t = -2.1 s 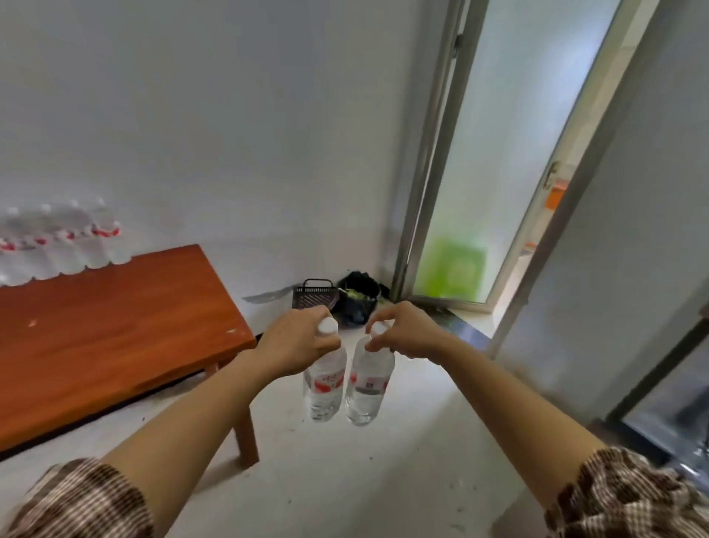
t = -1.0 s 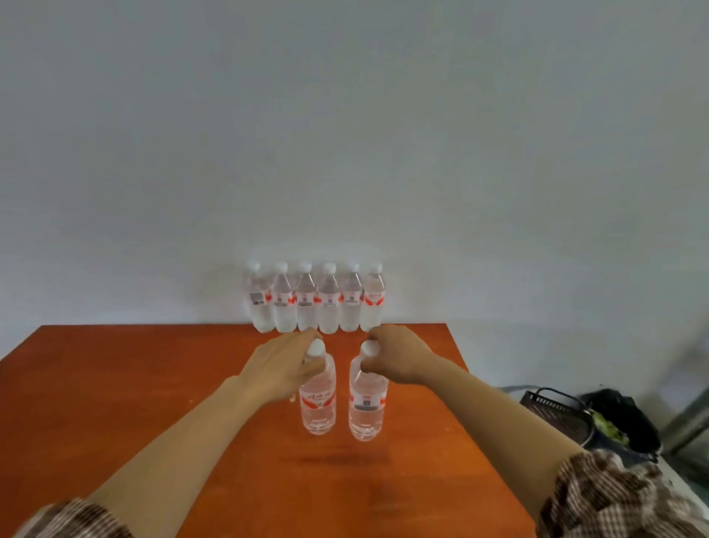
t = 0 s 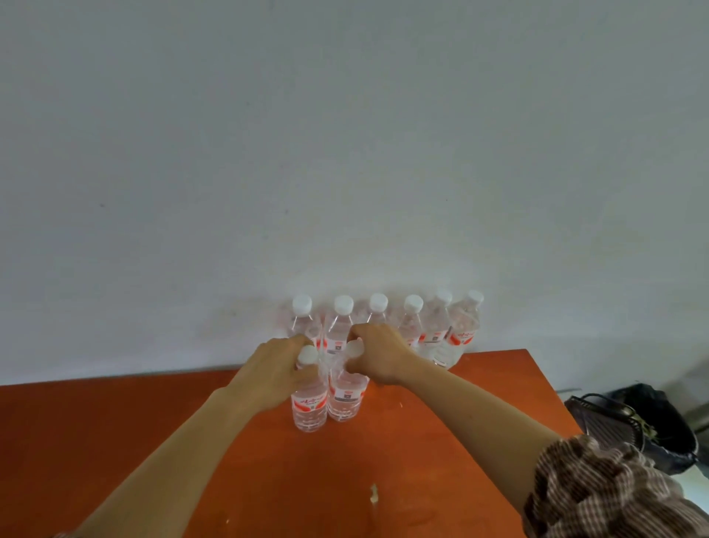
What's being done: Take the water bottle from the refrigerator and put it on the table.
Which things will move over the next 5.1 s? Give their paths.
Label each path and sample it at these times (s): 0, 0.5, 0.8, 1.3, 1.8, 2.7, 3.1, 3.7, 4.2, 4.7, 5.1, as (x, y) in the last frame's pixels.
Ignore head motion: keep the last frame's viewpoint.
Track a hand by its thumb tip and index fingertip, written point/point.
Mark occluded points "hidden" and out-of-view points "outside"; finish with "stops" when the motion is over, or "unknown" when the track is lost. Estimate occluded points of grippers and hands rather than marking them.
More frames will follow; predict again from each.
clear water bottle with red label: (309, 393) (301, 373) (302, 372) (305, 371) (294, 359) stops
clear water bottle with red label: (348, 386) (335, 371) (336, 370) (339, 371) (352, 381) stops
left hand: (316, 364)/(309, 357) (308, 341)/(308, 330) (308, 339)/(308, 326) (317, 340)/(312, 316) (380, 351)/(370, 323) unknown
right hand: (349, 364)/(353, 348) (334, 346)/(338, 332) (336, 345)/(340, 329) (338, 351)/(346, 327) (417, 383)/(425, 347) unknown

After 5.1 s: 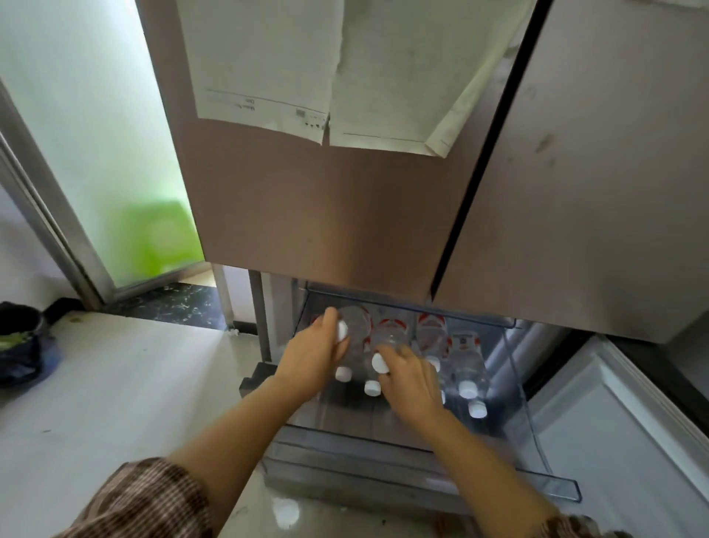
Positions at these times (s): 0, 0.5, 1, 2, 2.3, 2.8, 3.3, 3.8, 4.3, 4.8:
clear water bottle with red label: (350, 328) (246, 361) outside hidden hidden hidden hidden hidden hidden hidden
clear water bottle with red label: (388, 339) (309, 373) outside hidden hidden hidden hidden hidden hidden hidden
left hand: (349, 332)/(338, 321) (223, 359)/(212, 337) outside unknown
right hand: (383, 369)/(375, 345) (297, 361)/(281, 333) outside unknown

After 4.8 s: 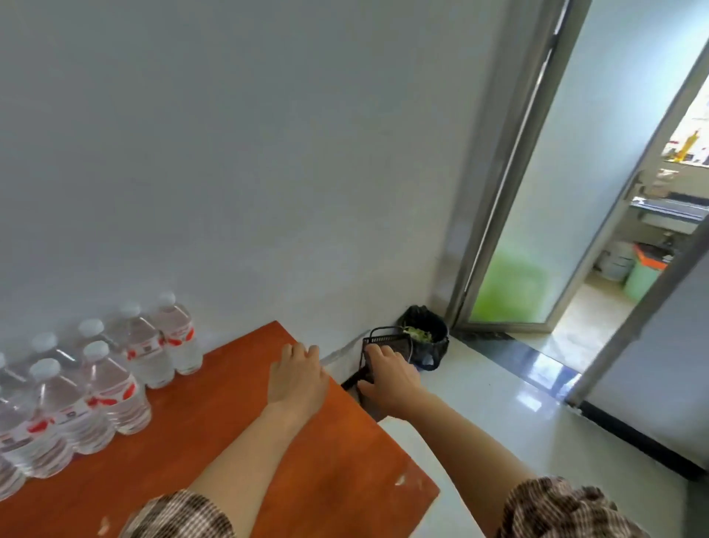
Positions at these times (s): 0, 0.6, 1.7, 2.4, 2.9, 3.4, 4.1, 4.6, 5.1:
clear water bottle with red label: hidden hidden outside outside outside outside outside outside (377, 517)
clear water bottle with red label: hidden hidden outside outside outside outside outside outside (401, 467)
left hand: (320, 362)/(315, 348) outside outside outside outside outside outside outside (374, 477)/(362, 441)
right hand: (360, 378)/(366, 346) outside outside outside outside outside outside outside (407, 447)/(382, 421)

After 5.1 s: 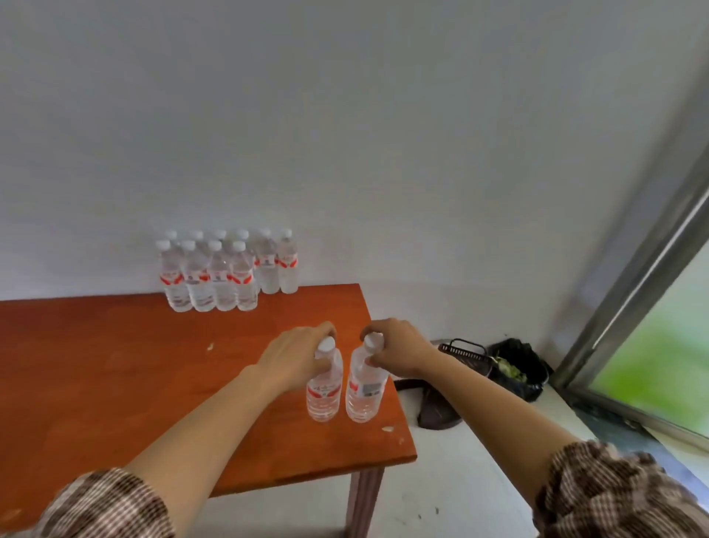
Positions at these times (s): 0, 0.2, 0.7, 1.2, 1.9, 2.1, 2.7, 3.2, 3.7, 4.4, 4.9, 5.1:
clear water bottle with red label: (323, 383) (296, 337) (266, 287) (264, 271) (264, 274) stops
clear water bottle with red label: (366, 382) (333, 339) (293, 293) (287, 278) stops
left hand: (332, 357)/(336, 334) (298, 317)/(303, 298) (269, 272)/(275, 259) (262, 252)/(271, 243) (260, 248)/(268, 245) (262, 245)/(268, 239) (362, 304)/(368, 295) outside unknown
right hand: (367, 359)/(360, 337) (333, 315)/(330, 298) (291, 272)/(290, 261) (286, 256)/(285, 248) (285, 252)/(284, 238) (287, 255)/(293, 242) (386, 318)/(405, 307) outside unknown

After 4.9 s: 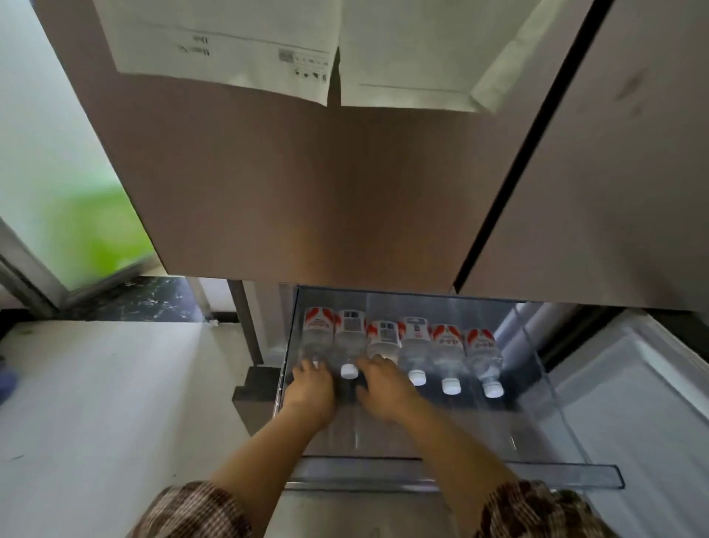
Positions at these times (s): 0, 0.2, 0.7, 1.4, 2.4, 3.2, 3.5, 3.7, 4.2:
clear water bottle with red label: (317, 333) (317, 333) (318, 340) (322, 364) outside hidden hidden hidden hidden
clear water bottle with red label: (350, 338) (351, 337) (350, 344) (358, 358) outside hidden hidden hidden hidden
left hand: (329, 389)/(320, 358) (328, 384)/(323, 354) (326, 387)/(325, 369) (322, 363)/(319, 322) outside unknown
right hand: (361, 386)/(356, 364) (357, 380)/(345, 360) (352, 389)/(337, 371) (356, 378)/(349, 363) outside unknown

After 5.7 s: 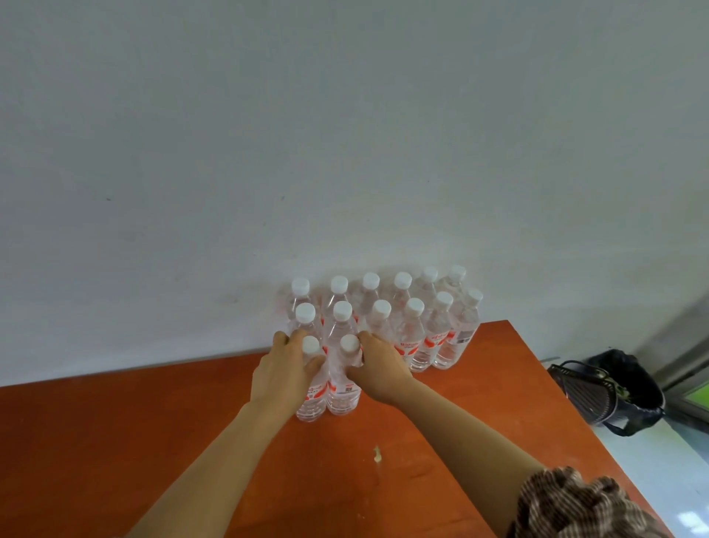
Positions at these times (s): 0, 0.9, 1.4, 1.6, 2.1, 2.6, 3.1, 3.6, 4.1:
clear water bottle with red label: (312, 384) (369, 442) hidden hidden hidden hidden hidden hidden hidden
clear water bottle with red label: (345, 378) (406, 432) hidden hidden hidden hidden hidden hidden hidden
left hand: (323, 350)/(308, 332) (643, 502)/(636, 464) outside unknown
right hand: (350, 366)/(354, 345) outside/(676, 513) unknown

